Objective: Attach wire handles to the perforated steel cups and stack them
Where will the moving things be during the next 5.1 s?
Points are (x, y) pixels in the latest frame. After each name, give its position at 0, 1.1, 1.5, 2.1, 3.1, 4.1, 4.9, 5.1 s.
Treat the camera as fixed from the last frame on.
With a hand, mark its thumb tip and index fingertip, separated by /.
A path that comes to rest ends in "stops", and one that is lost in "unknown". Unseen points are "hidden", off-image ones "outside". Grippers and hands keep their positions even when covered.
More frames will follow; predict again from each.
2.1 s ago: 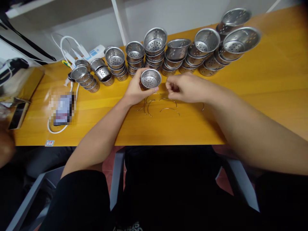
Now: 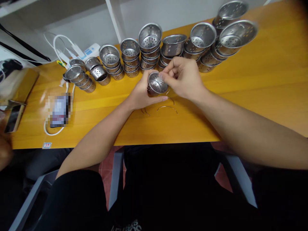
perforated steel cup: (157, 84) (153, 83) (152, 82) (149, 79) (144, 74) (107, 47) (109, 50) (110, 50)
curved wire handle: (163, 82) (158, 84) (156, 85) (153, 81) (146, 74) hidden hidden hidden
left hand: (163, 102)/(158, 73) (161, 96)/(158, 75) (160, 96)/(157, 73) (156, 92)/(152, 69) (151, 87)/(142, 59) (114, 58)/(105, 54) (121, 60)/(105, 49) (123, 61)/(104, 46)
right hand: (151, 76)/(164, 75) (153, 87)/(164, 83) (151, 87)/(160, 80) (156, 88)/(153, 85) (158, 88)/(153, 74) (155, 89)/(154, 80) (155, 88)/(155, 82) (155, 89)/(155, 82)

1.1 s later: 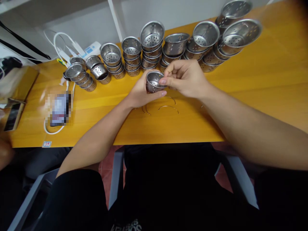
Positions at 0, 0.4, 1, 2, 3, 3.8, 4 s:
perforated steel cup: (155, 82) (154, 81) (151, 78) (146, 73) (108, 45) (111, 48) (111, 48)
curved wire handle: (160, 83) (158, 84) (154, 81) (147, 74) hidden hidden hidden
left hand: (163, 95)/(159, 74) (161, 96)/(158, 72) (157, 92)/(153, 68) (152, 86)/(144, 58) (115, 57)/(106, 52) (122, 59)/(106, 47) (124, 60)/(105, 44)
right hand: (155, 86)/(166, 82) (153, 87)/(162, 79) (158, 87)/(154, 84) (160, 87)/(155, 73) (156, 88)/(156, 79) (157, 88)/(156, 81) (157, 88)/(156, 82)

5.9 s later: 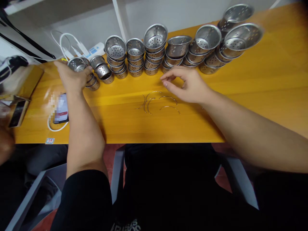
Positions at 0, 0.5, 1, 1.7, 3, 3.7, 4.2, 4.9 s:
perforated steel cup: (77, 65) (129, 59) (154, 82) (153, 79) (151, 78) (156, 81) stops
curved wire handle: (169, 97) (167, 97) (166, 97) (170, 100) (171, 79) (168, 75) (165, 73) (162, 82)
left hand: (91, 73)/(67, 65) (140, 76)/(121, 46) (160, 97)/(157, 74) (157, 94)/(152, 69) (158, 91)/(149, 69) (162, 93)/(155, 71) (166, 95)/(155, 72) (164, 95)/(160, 74)
right hand: (160, 84)/(156, 83) (162, 103)/(160, 95) (165, 98)/(164, 99) (177, 101)/(176, 101) (158, 78)/(161, 78) (157, 76)/(162, 77) (155, 77)/(160, 75) (159, 84)/(165, 83)

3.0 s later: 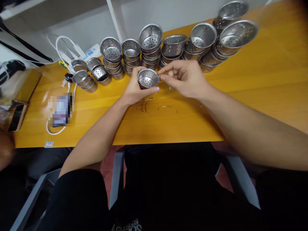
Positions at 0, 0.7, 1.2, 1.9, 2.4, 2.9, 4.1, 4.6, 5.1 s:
perforated steel cup: (148, 79) (154, 81) (154, 81) (153, 83) (153, 82) (151, 78) (151, 78) (139, 68) (118, 21)
curved wire handle: (167, 79) (164, 75) (161, 74) (158, 83) (156, 85) (157, 77) (153, 79) (141, 68) hidden
left hand: (155, 92)/(146, 69) (160, 93)/(152, 71) (164, 95)/(152, 72) (161, 95)/(157, 74) (162, 94)/(156, 74) (159, 92)/(150, 67) (160, 90)/(151, 63) (155, 75)/(140, 53) (119, 46)/(112, 11)
right hand: (154, 79)/(157, 78) (154, 76)/(159, 77) (152, 78)/(156, 75) (155, 85)/(162, 83) (151, 88)/(162, 84) (157, 79)/(161, 79) (154, 94)/(150, 84) (161, 83)/(154, 70) (159, 85)/(155, 74)

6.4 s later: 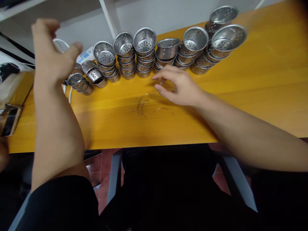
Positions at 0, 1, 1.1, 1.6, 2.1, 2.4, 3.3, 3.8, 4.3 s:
perforated steel cup: (75, 80) (73, 79) (70, 76) (133, 60) (140, 76) (141, 79) (140, 79) (141, 79) (140, 76)
curved wire handle: (146, 96) (146, 96) (146, 96) (150, 99) (154, 101) (156, 103) (159, 102) (157, 94) (161, 89)
curved wire handle: (141, 108) (141, 108) (141, 108) (141, 108) (147, 111) (156, 110) stops
left hand: (85, 47)/(60, 28) (113, 93)/(97, 64) (115, 94)/(95, 57) (147, 81)/(134, 50) (146, 90)/(140, 68) (147, 91)/(140, 70) (149, 91)/(138, 68) (152, 87)/(143, 70) (149, 85)/(138, 62)
right hand: (152, 92)/(150, 84) (153, 92)/(151, 85) (154, 92)/(151, 86) (148, 109)/(139, 101) (150, 104)/(147, 105) (163, 103)/(162, 105) (164, 104)/(164, 103) (165, 94)/(158, 93) (164, 93)/(164, 90)

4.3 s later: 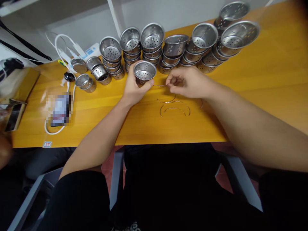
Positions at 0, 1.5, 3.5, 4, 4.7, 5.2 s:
perforated steel cup: (144, 73) (148, 75) (156, 83) (157, 83) (156, 81) (156, 80)
curved wire handle: (166, 86) (175, 76) hidden (162, 86) (161, 86) (159, 78)
left hand: (153, 83)/(142, 59) (155, 85)/(147, 65) (162, 91)/(159, 74) (164, 92)/(160, 72) (164, 91)/(160, 71) (160, 89)/(155, 69)
right hand: (168, 90)/(168, 88) (165, 70)/(167, 75) unknown

